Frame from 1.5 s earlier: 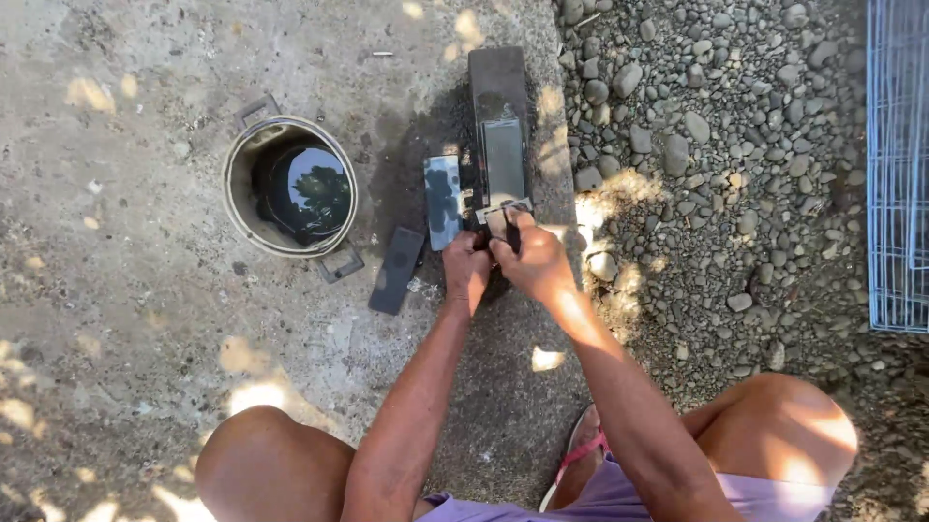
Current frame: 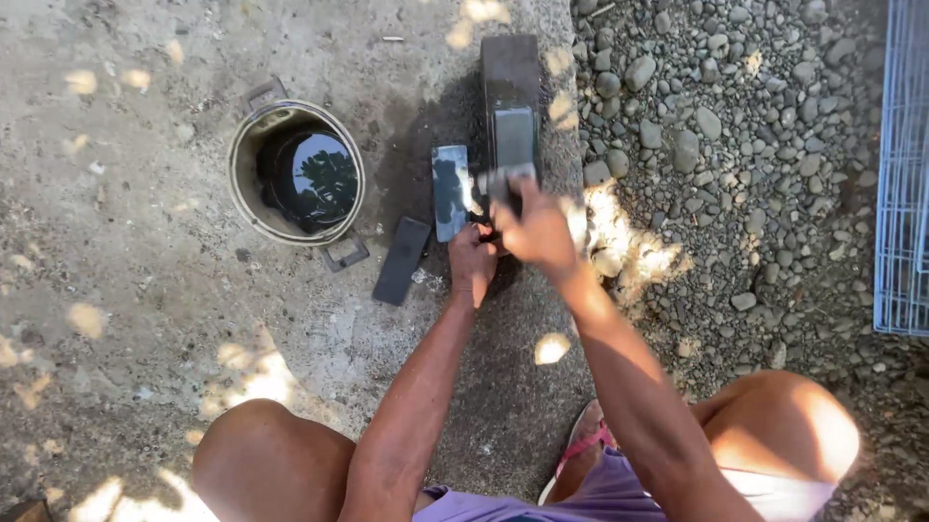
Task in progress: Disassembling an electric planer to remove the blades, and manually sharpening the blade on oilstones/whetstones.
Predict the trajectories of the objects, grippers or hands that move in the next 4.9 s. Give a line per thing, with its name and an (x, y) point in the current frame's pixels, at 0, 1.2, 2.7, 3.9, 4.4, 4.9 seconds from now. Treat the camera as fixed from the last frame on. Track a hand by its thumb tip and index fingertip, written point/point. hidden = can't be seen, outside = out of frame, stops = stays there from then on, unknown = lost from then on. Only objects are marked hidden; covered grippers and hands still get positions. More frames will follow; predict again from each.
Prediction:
planer blade with dark metal holder plate: (508, 184) (509, 121) (517, 269) (519, 277) (523, 273) (524, 269)
left hand: (493, 249)/(490, 239) (512, 240)/(496, 239) (502, 232)/(493, 239) (483, 243)/(488, 250) (491, 261)/(493, 257) (498, 274)/(499, 274)
right hand: (498, 205)/(512, 179) (502, 140)/(520, 112) (516, 316)/(521, 246) (516, 318)/(514, 252) (524, 314)/(521, 246) (524, 308)/(529, 239)

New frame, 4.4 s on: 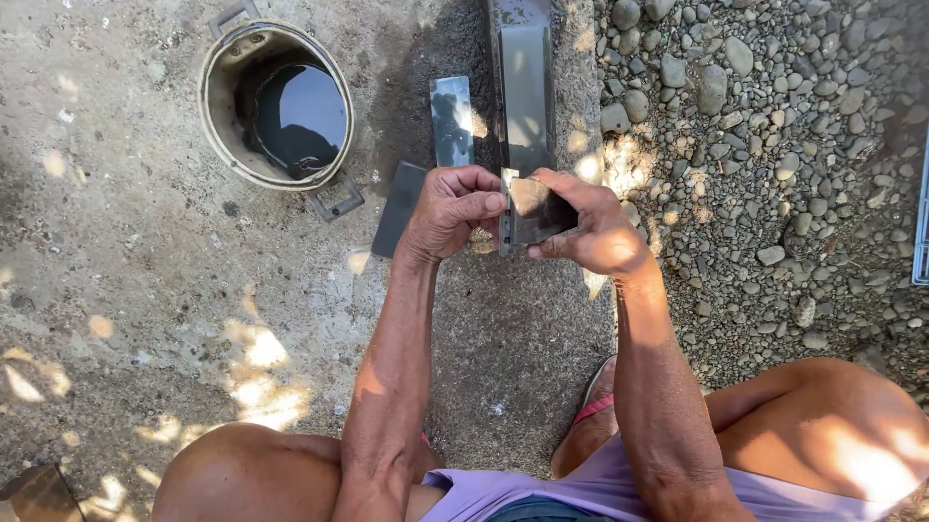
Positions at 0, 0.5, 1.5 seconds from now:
planer blade with dark metal holder plate: (534, 212) (535, 207) (551, 178)
left hand: (498, 197)/(500, 194) (505, 212)/(507, 213) (489, 180)/(490, 182)
right hand: (535, 259)/(532, 182) (535, 253)/(541, 174) (569, 216)/(538, 191)

